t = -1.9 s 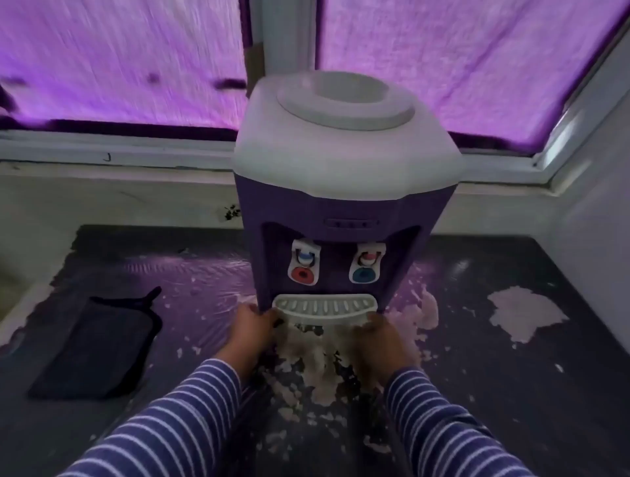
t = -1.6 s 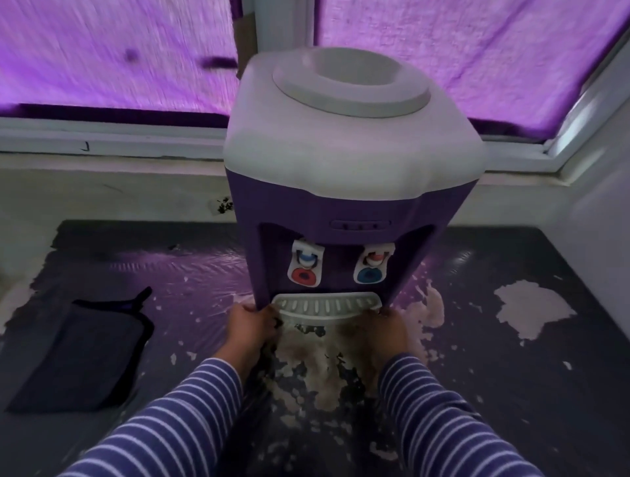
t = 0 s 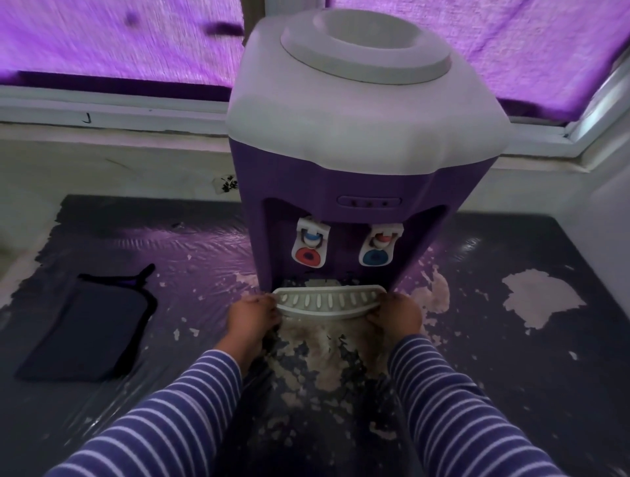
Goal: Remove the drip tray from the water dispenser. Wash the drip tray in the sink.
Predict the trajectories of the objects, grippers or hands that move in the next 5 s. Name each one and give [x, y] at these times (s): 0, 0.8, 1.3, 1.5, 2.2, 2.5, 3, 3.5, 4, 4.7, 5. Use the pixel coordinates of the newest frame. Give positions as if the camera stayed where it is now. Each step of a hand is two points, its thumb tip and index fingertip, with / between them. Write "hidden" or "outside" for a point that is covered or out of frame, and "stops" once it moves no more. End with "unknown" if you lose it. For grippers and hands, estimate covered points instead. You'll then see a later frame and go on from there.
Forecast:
white slotted drip tray: [329, 302] [325, 351] [265, 435] [186, 464] outside outside outside outside outside outside outside
left hand: [273, 298]/[274, 295] [248, 348]/[255, 348] [139, 454]/[149, 453] outside outside outside outside outside outside outside outside
right hand: [379, 292]/[374, 299] [392, 337]/[388, 339] [357, 393]/[360, 402] [295, 404]/[299, 415] outside outside outside outside outside outside outside

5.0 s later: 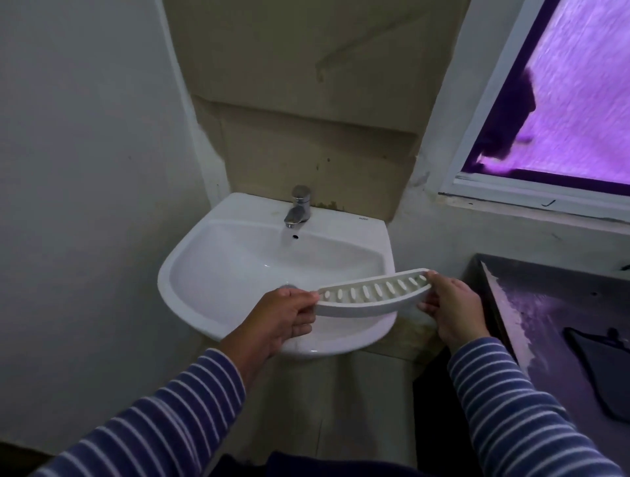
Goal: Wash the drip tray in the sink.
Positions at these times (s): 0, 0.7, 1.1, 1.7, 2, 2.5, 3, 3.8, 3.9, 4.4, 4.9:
white slotted drip tray: [371, 294] [302, 258] [297, 245] [291, 233] [286, 239] [280, 265] [287, 260] [283, 256] stops
left hand: [318, 294]/[314, 298] [258, 255]/[258, 253] [256, 256]/[262, 249] [247, 238]/[247, 223] [242, 246]/[242, 231] [248, 256]/[251, 258] [254, 251]/[257, 255] [248, 255]/[254, 258] [251, 259]/[256, 259] [258, 250]/[262, 252] [252, 249]/[258, 252]
right hand: [428, 273]/[422, 279] [349, 252]/[348, 254] [337, 230]/[342, 227] [331, 244]/[332, 230] [328, 248]/[330, 236] [295, 196]/[290, 187] [300, 191]/[295, 195] [308, 250]/[320, 242] [307, 244]/[318, 233] [309, 248]/[326, 248] [284, 256]/[289, 251]

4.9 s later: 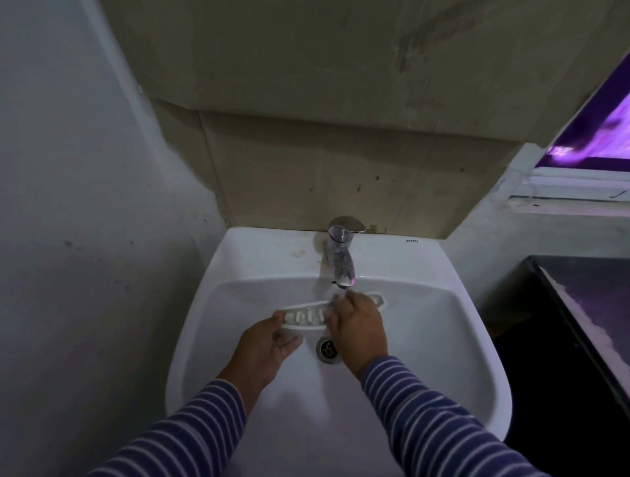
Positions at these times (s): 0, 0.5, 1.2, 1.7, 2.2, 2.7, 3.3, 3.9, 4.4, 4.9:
white slotted drip tray: [330, 313] [329, 321] [323, 315] [328, 318] [322, 320] [328, 319] [329, 311] [332, 321] [344, 313] [335, 312]
left hand: [282, 313]/[291, 314] [284, 317]/[295, 319] [282, 331]/[289, 325] [281, 327]/[284, 306] [271, 317]/[278, 320] [277, 317]/[280, 324] [282, 324]/[287, 313] [284, 315]/[294, 317] [299, 322]/[307, 331] [289, 304]/[287, 302]
right hand: [333, 319]/[336, 309] [329, 317]/[329, 312] [357, 298]/[354, 283] [372, 326]/[376, 306] [370, 300]/[369, 300] [386, 312]/[380, 302] [380, 314]/[377, 291] [388, 302]/[383, 309] [392, 289]/[390, 287] [383, 313]/[378, 307]

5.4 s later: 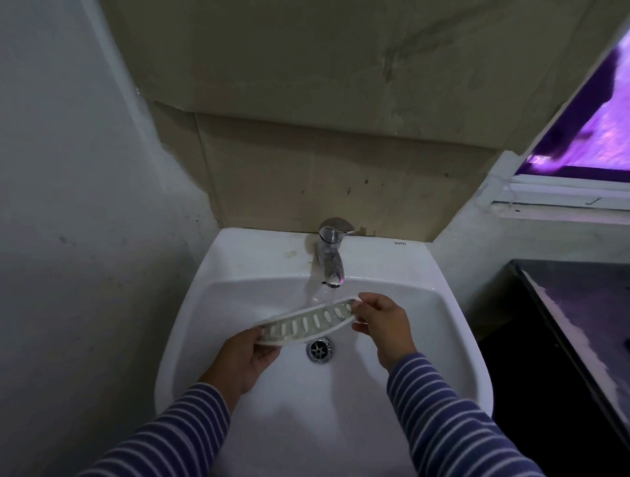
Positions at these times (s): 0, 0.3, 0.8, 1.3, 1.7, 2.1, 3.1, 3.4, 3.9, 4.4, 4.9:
white slotted drip tray: [307, 324] [327, 313] [319, 324] [320, 326] [322, 326] [328, 321] [347, 319] [368, 332] [385, 342] [368, 334] [370, 336]
left hand: [267, 333]/[273, 329] [283, 332]/[279, 313] [280, 320]/[282, 327] [281, 322]/[286, 328] [277, 326]/[284, 332] [282, 345]/[290, 340] [284, 334]/[279, 314] [295, 353]/[292, 330] [302, 367]/[303, 349] [285, 361]/[284, 336] [287, 360]/[288, 338]
right hand: [355, 305]/[354, 301] [377, 315]/[379, 303] [359, 270]/[366, 244] [338, 258]/[333, 231] [370, 308]/[384, 300] [367, 301]/[373, 287] [403, 324]/[400, 311] [432, 339]/[429, 324] [456, 340]/[458, 325] [439, 339]/[434, 314] [443, 342]/[438, 317]

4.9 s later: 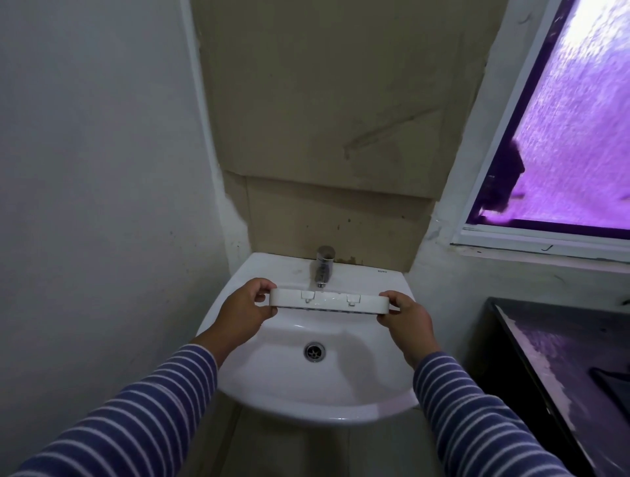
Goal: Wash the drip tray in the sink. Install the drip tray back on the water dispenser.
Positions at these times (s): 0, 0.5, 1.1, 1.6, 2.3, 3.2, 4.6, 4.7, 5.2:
white slotted drip tray: [329, 301] [329, 300] [328, 297] [324, 314] [388, 330] outside outside outside outside
left hand: [277, 310]/[277, 291] [277, 307]/[277, 288] [278, 289]/[274, 285] [277, 302]/[277, 306] [330, 304]/[330, 307] outside outside outside outside
right hand: [380, 314]/[377, 297] [381, 312]/[379, 294] [379, 300]/[382, 293] [376, 315]/[373, 315] [455, 339]/[448, 341] outside outside outside outside

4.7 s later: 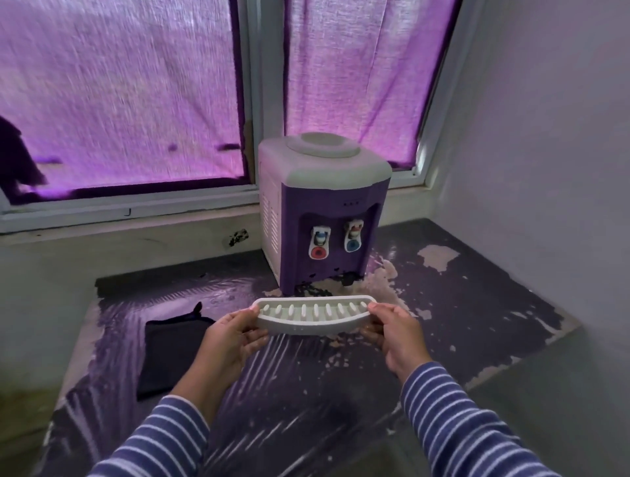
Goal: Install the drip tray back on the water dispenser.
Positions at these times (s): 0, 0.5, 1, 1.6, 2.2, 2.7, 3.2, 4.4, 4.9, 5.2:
white slotted drip tray: [314, 315] [336, 301] [341, 296] [335, 297] [333, 299] [331, 294] [329, 289] [330, 281] stops
left hand: [256, 308]/[261, 312] [293, 296]/[296, 300] [308, 296]/[306, 297] [305, 302]/[307, 300] [304, 304]/[303, 302] [303, 298]/[302, 297] [301, 293]/[304, 293] [303, 295]/[304, 288] [274, 312]/[275, 308] [216, 340]/[213, 338]
right hand: [368, 306]/[367, 309] [379, 290]/[377, 292] [377, 283]/[374, 284] [365, 285]/[362, 286] [363, 286]/[360, 290] [359, 283]/[358, 285] [357, 277]/[356, 281] [355, 278]/[349, 276] [303, 305]/[301, 302] [244, 337]/[242, 332]

